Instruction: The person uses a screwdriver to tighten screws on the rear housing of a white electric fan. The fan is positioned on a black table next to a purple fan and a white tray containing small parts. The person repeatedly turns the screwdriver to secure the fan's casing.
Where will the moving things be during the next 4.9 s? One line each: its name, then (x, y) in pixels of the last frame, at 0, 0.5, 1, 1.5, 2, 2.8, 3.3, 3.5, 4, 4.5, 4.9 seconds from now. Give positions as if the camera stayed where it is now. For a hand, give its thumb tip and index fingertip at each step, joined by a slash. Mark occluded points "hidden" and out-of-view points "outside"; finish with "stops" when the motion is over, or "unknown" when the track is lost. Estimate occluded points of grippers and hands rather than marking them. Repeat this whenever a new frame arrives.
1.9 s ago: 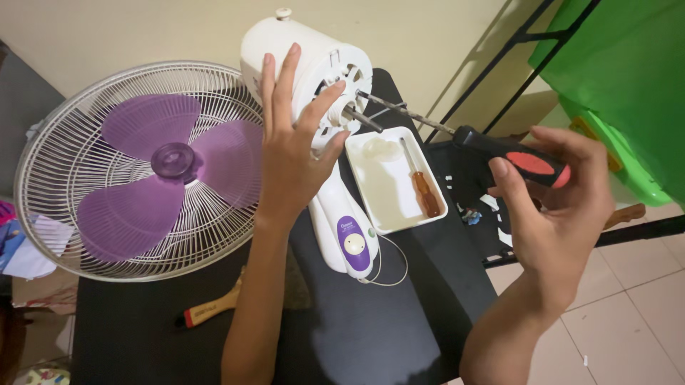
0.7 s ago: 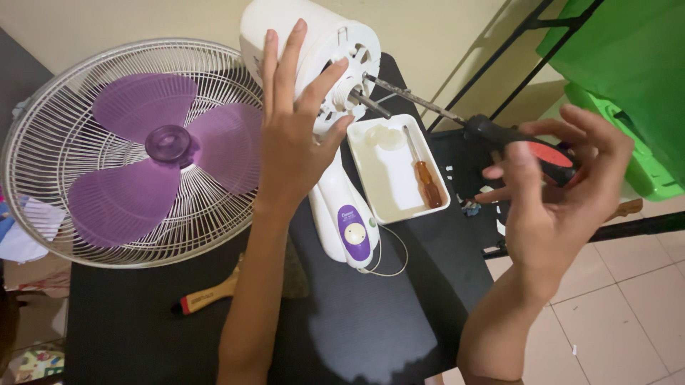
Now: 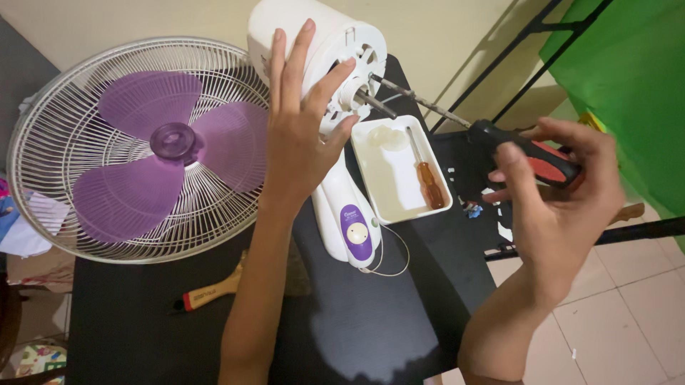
black and red screwdriver: (485, 133) (484, 130) (475, 136) (475, 138) (474, 142) (471, 145) (468, 144) (466, 145) (470, 141) (475, 137) (470, 145)
left hand: (358, 116)/(352, 66) (356, 114)/(352, 69) (353, 115)/(354, 61) (355, 115)/(348, 51) (353, 111)/(347, 51) (353, 113)/(349, 55) (352, 113)/(350, 55) (355, 114)/(350, 61) (354, 111)/(351, 59) (351, 115)/(353, 62) (353, 117)/(362, 83)
right hand: (509, 148)/(547, 128) (506, 156)/(556, 135) (521, 142)/(527, 138) (484, 160)/(525, 149) (481, 167)/(518, 146) (473, 165)/(512, 145) (467, 168)/(516, 137) (504, 149)/(527, 132) (478, 163)/(518, 147) (487, 159)/(533, 146) (506, 149)/(525, 142)

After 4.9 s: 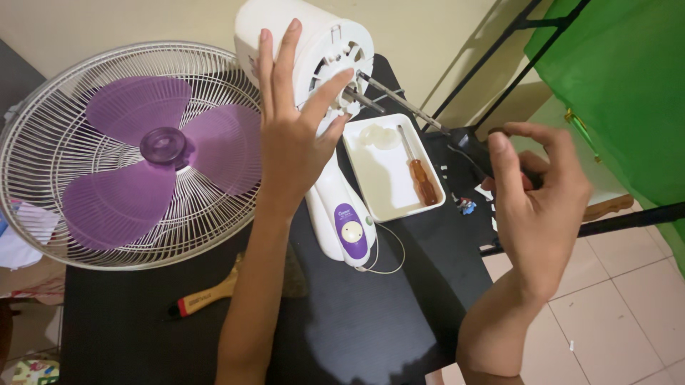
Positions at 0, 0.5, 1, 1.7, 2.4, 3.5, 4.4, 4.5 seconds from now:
left hand: (344, 115)/(351, 81) (345, 115)/(350, 81) (344, 115)/(349, 80) (344, 112)/(349, 78) (343, 110)/(346, 82) (344, 107)/(337, 58) (348, 106)/(348, 77) (347, 106)/(349, 77)
right hand: (495, 142)/(513, 134) (473, 153)/(511, 135) (472, 153)/(520, 133) (473, 146)/(515, 131) (467, 149)/(501, 131) (471, 166)/(501, 146) (467, 156)/(497, 137) (464, 158)/(496, 141)

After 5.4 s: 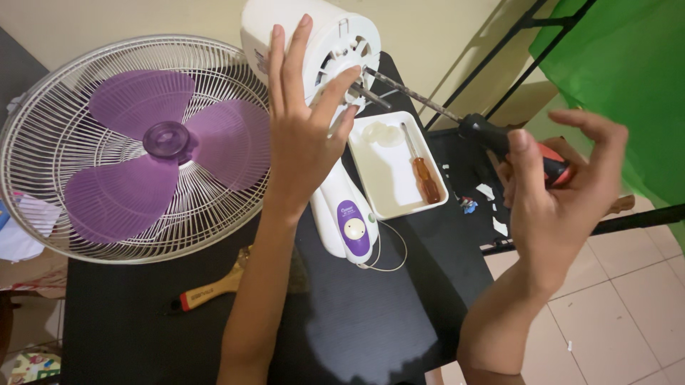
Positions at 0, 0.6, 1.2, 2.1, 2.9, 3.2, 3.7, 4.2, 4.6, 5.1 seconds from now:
black and red screwdriver: (474, 127) (474, 126) (475, 127) (475, 125) (477, 127) (481, 118) (478, 124) (475, 125) (474, 128) (459, 138)
right hand: (516, 129)/(562, 119) (521, 125)/(540, 118) (495, 137)/(534, 121) (510, 136)/(532, 127) (511, 134)/(546, 112) (498, 142)/(541, 127) (515, 136)/(547, 124) (518, 139)/(543, 129) (492, 157)/(533, 141) (483, 143)/(508, 137)

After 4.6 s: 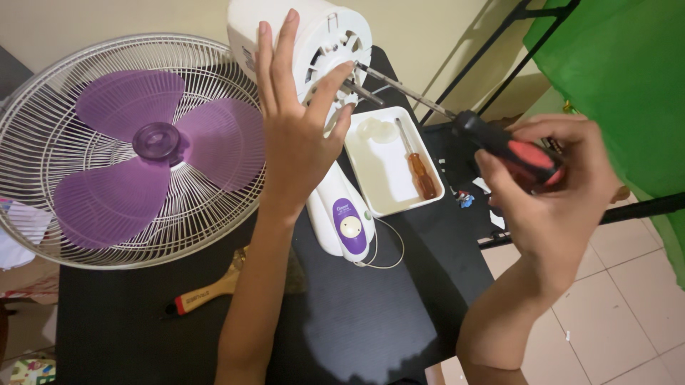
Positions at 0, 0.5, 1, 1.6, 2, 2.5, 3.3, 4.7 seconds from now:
black and red screwdriver: (468, 124) (453, 134) (458, 126) (465, 118) (451, 138) (473, 123) (512, 140) (474, 148)
left hand: (347, 105)/(348, 78) (342, 93)/(346, 74) (339, 67)/(339, 68) (335, 63)/(334, 71) (333, 87)/(337, 76) (345, 75)/(341, 77) (363, 85)/(362, 100) (382, 172)/(383, 171)
right hand: (486, 153)/(527, 137) (477, 139)/(502, 133) (459, 141)/(507, 129) (485, 147)/(519, 131) (477, 143)/(502, 126) (483, 130)/(537, 137) (545, 159)/(599, 158) (480, 132)/(502, 127)

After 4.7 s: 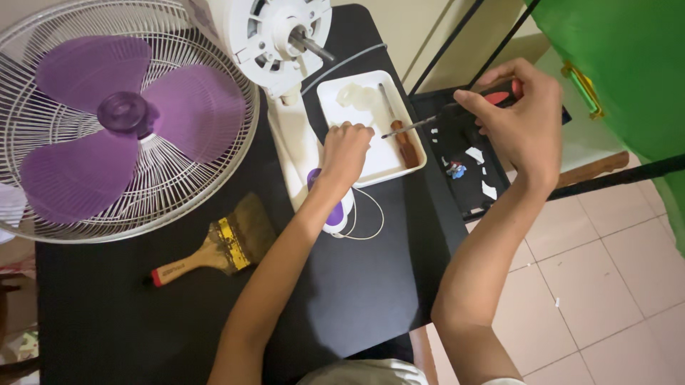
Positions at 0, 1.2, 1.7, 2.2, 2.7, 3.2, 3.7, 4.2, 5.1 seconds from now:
black and red screwdriver: (455, 111) (421, 74) (436, 77) (432, 78) (428, 88) (427, 92) (429, 89) (431, 83) (426, 74)
left hand: (366, 143)/(367, 142) outside outside outside (273, 10)/outside (309, 69)/outside (318, 76)/outside (318, 78)/outside (279, 43)/outside
right hand: (461, 94)/(484, 87) (468, 68)/(485, 86) (482, 69)/(495, 89) (479, 71)/(492, 90) (479, 81)/(490, 97) (480, 81)/(489, 102) (480, 79)/(489, 100) (484, 71)/(488, 90) (481, 53)/(472, 81)

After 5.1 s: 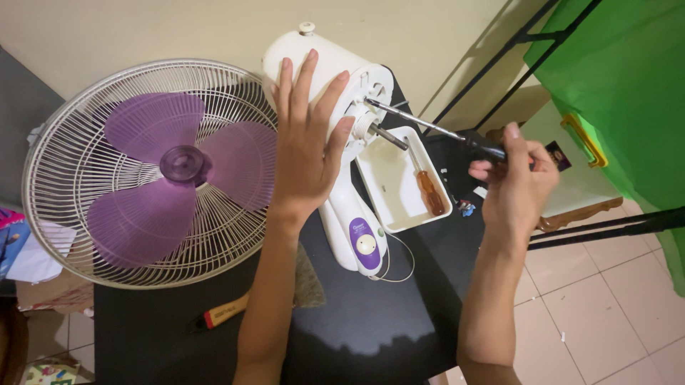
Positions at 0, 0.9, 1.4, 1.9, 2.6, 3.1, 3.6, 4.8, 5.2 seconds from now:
black and red screwdriver: (467, 140) (465, 175) (473, 169) (475, 167) (476, 165) (477, 152) (488, 144) (483, 155) (479, 160)
left hand: (352, 120)/(344, 79) (351, 119)/(343, 78) (348, 118)/(347, 78) (346, 116)/(346, 77) (351, 121)/(343, 78) (363, 128)/(342, 73) (371, 139)/(342, 73) (373, 142)/(345, 73) (384, 143)/(343, 71)
right hand: (517, 127)/(507, 148) (536, 183)/(526, 199) (530, 177)/(569, 191) (499, 196)/(545, 181) (517, 196)/(564, 182) (543, 166)/(556, 157) (515, 167)/(562, 156) (535, 173)/(576, 154) (508, 198)/(545, 184)

